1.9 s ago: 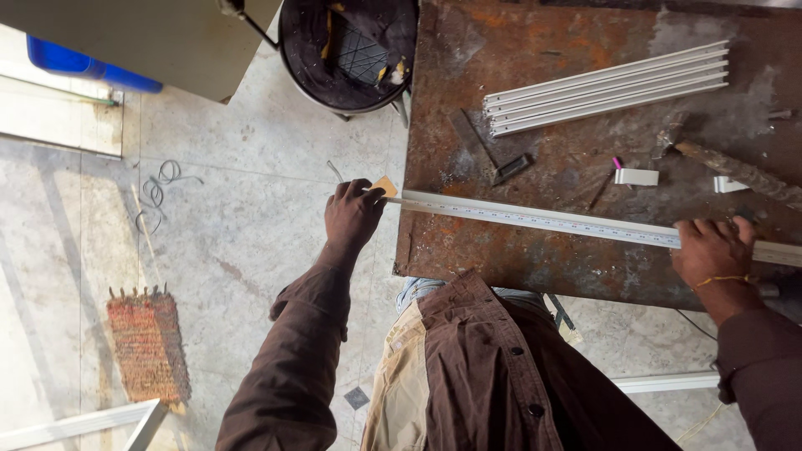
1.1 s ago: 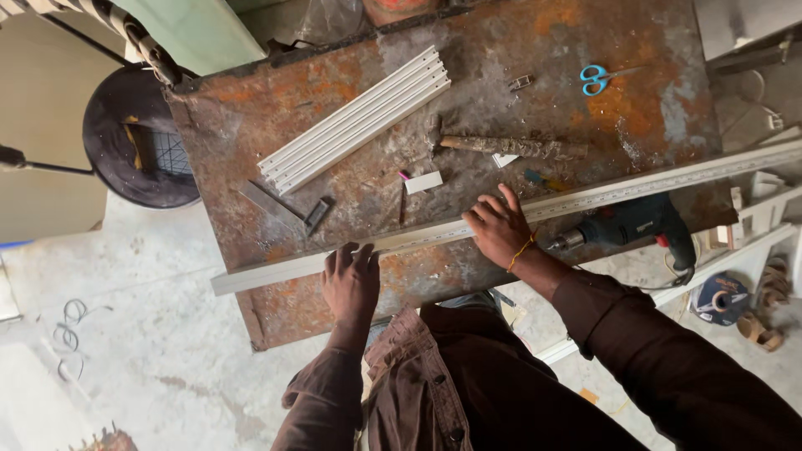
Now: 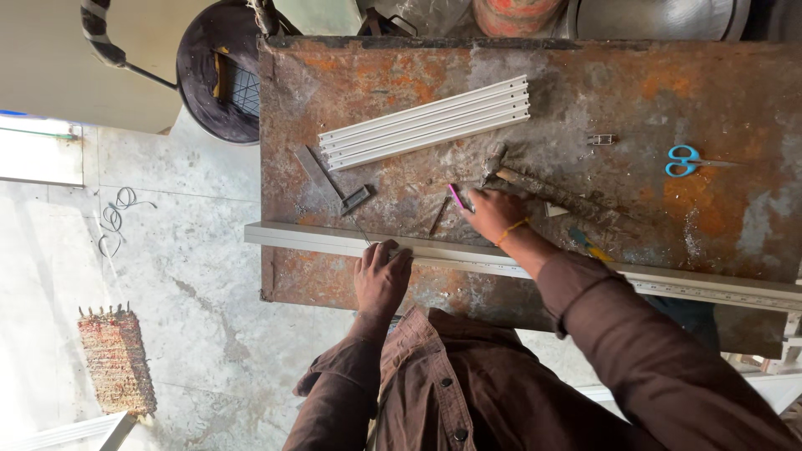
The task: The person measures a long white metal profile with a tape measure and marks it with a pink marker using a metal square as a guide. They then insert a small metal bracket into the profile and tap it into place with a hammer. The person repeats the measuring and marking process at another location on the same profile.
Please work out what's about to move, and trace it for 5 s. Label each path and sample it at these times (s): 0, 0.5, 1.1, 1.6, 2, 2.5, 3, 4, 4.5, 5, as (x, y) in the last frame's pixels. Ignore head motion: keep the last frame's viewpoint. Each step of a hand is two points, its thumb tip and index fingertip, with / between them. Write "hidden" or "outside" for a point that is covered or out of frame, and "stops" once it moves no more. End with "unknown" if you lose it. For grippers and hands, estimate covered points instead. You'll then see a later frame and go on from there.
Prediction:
long white metal profile: (539, 264) (598, 258) stops
white tape measure: (388, 256) (388, 252) (428, 244) (497, 262) (544, 269) stops
pink marker pencil: (456, 197) (518, 184) (698, 438) outside (799, 359) (779, 319) stops
small white rectangular bracket: (482, 202) (501, 197) stops
left hand: (410, 260)/(408, 251) (413, 261)/(412, 254) (457, 263)/(454, 254) (541, 279)/(538, 269) (602, 286)/(602, 277) stops
right hand: (466, 209)/(473, 197) (521, 202)/(523, 195) (680, 437)/(670, 422) outside/(692, 446) (772, 358)/(761, 346) (754, 316)/(754, 310) (750, 312)/(747, 308) stops

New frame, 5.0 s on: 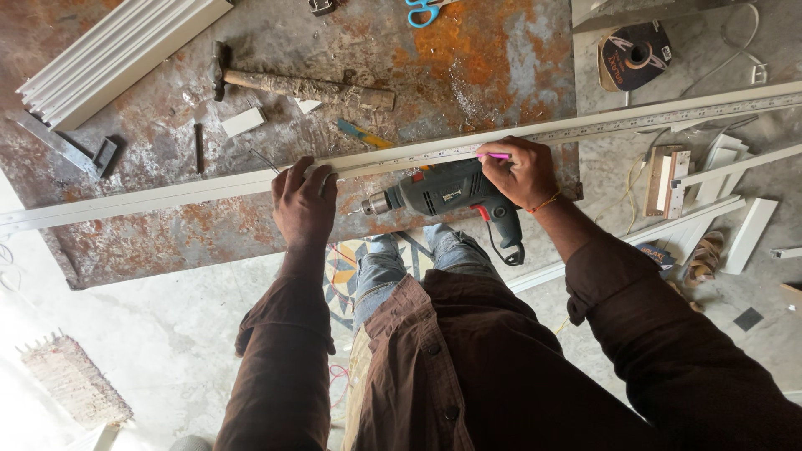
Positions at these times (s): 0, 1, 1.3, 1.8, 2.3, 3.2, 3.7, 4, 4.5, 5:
long white metal profile: (395, 157) (395, 157) (395, 157) (395, 157) (395, 157) (395, 157) (395, 157) (395, 157) (395, 157) (411, 142)
white tape measure: (308, 179) (303, 172) (297, 173) (341, 250) (320, 254) (193, 222) (189, 230) stops
pink marker pencil: (496, 155) (564, 198) (574, 195) (659, 186) (526, 240) (446, 233) (460, 241) (471, 246) (491, 258) (508, 103)
metal try square: (78, 150) (78, 150) (78, 150) (78, 150) (78, 150) (78, 150) (66, 152) (100, 137) (212, 88) (430, 116)
left hand: (333, 179)/(328, 171) (328, 169)/(322, 161) (324, 172)/(320, 165) (362, 254)/(358, 250) (334, 257)/(332, 247) (215, 227)/(196, 210) (110, 161)/(97, 154) (64, 157)/(44, 138) (207, 168)/(197, 154) (416, 172)/(413, 165)
right hand: (482, 156)/(481, 152) (555, 199)/(542, 192) (565, 196)/(554, 188) (660, 206)/(662, 170) (511, 244)/(506, 226) (450, 240)/(441, 228) (479, 265)/(472, 253) (458, 282)/(455, 270) (469, 251)/(469, 239) (494, 145)/(491, 98)

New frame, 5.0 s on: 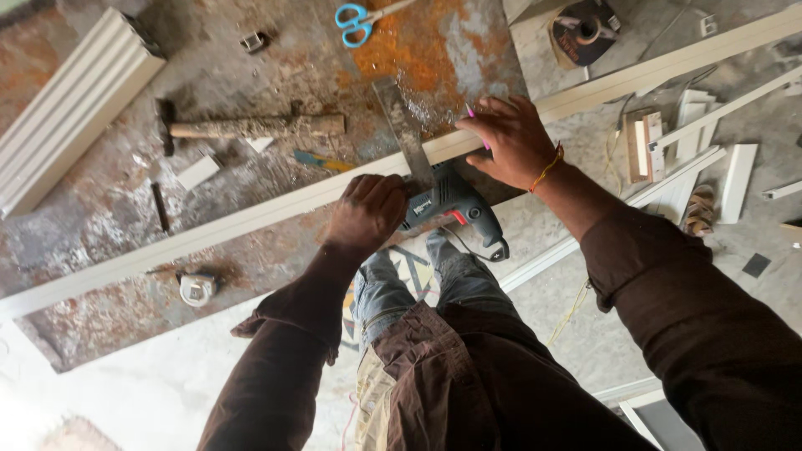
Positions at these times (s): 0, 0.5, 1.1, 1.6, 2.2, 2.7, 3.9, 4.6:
long white metal profile: (395, 168) (395, 180) (399, 185) (402, 178) (402, 176) (403, 168) stops
pink marker pencil: (476, 123) (476, 127) (482, 138) (484, 138) (495, 163) (481, 163) (460, 188) (455, 164)
left hand: (405, 200)/(401, 194) (414, 199)/(427, 171) stops
right hand: (472, 161)/(461, 121) (472, 166)/(466, 139) (472, 169)/(467, 145) (471, 168)/(467, 143) (484, 161)/(475, 145) (473, 163)/(468, 148) (453, 189)/(445, 175) (452, 170)/(443, 152)

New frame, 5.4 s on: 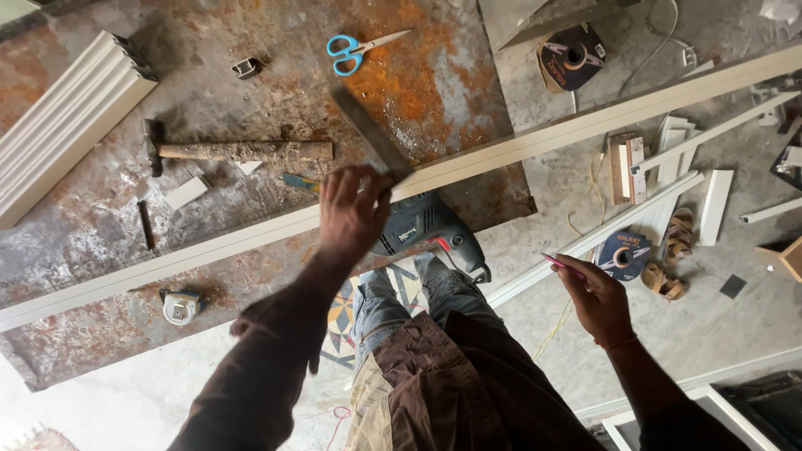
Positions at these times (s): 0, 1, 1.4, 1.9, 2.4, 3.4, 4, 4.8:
long white metal profile: (395, 189) (333, 270) (260, 294) (245, 298) (309, 260) (272, 293) stops
white tape measure: (182, 307) (182, 307) (182, 307) (182, 307) (182, 307) (236, 362) (233, 337) outside
pink marker pencil: (561, 264) (273, 256) (277, 255) (269, 257) (271, 242) hidden hidden hidden
metal try square: (376, 140) (385, 128) stops
left hand: (390, 183)/(387, 178) (132, 365)/(108, 366) (38, 382)/(12, 398) (28, 369)/(19, 375) (108, 343)/(54, 362) (275, 332)/(275, 312) (284, 314)/(280, 292) (196, 404)/(186, 371)
right hand: (563, 271)/(557, 255) (302, 303)/(271, 271) (295, 285)/(282, 263) (285, 286)/(268, 261) (290, 277)/(267, 250) outside outside (258, 228)/(243, 202)

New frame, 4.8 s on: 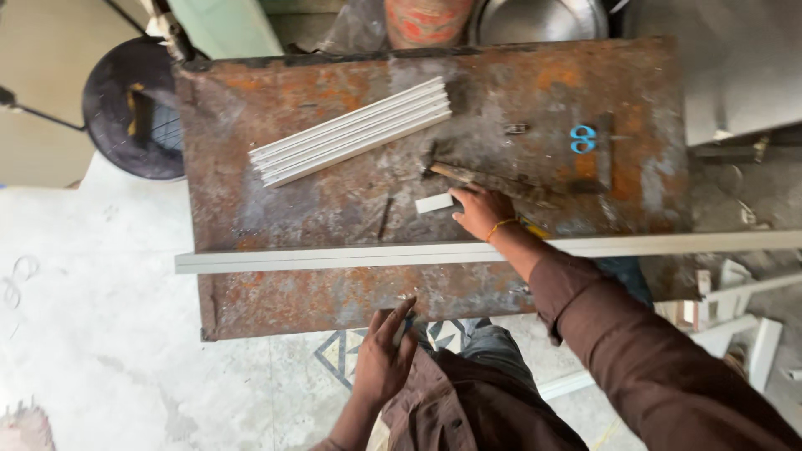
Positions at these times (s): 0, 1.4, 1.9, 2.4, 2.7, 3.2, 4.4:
white tape measure: (401, 328) (440, 303) (462, 313) (468, 330) (468, 337) (465, 343) (373, 374)
small white rectangular bracket: (434, 203) (517, 285) (599, 281) (608, 285) (606, 285) (611, 292) (426, 205)
left hand: (410, 331)/(407, 300) (508, 350)/(480, 305) (532, 370)/(545, 349) (528, 370)/(566, 380) (524, 378)/(560, 388) (531, 381)/(561, 392) (387, 369)/(383, 360)
right hand: (455, 215)/(453, 191) (547, 333)/(562, 298) (646, 344)/(667, 303) (654, 345)/(678, 304) (649, 342)/(673, 299) (655, 349)/(679, 304) (437, 211)/(441, 186)

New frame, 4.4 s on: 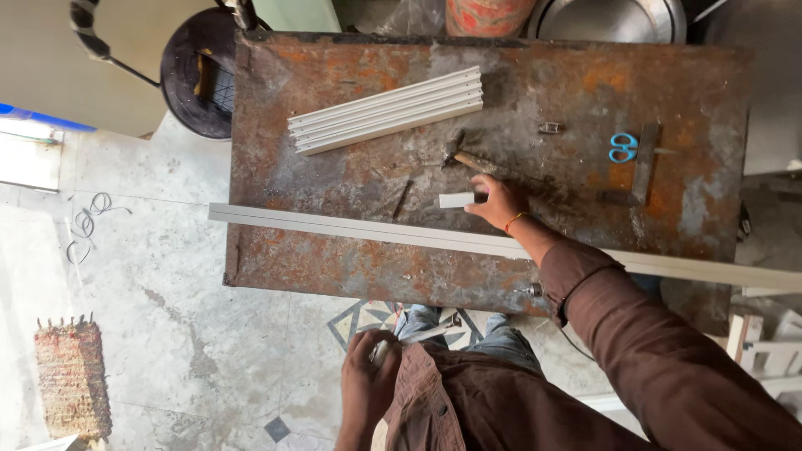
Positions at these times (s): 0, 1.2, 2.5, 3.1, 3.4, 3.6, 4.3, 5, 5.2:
long white metal profile: (514, 248) (574, 259) (591, 257) (608, 257) stops
white tape measure: (380, 352) (569, 244) stops
pink marker pencil: hidden hidden (730, 269) (732, 285) (708, 269) (698, 264) (694, 264) (697, 263) (689, 262)
small white rectangular bracket: (456, 199) (475, 192) stops
left hand: (393, 347)/(391, 338) (582, 245)/(579, 243) stops
right hand: (466, 207)/(474, 183) outside (705, 258)/(707, 254) (770, 259)/(735, 292) (693, 264)/(686, 266) (685, 262)/(684, 258) (681, 261)/(679, 258) (683, 259)/(680, 257) (675, 259)/(674, 256)

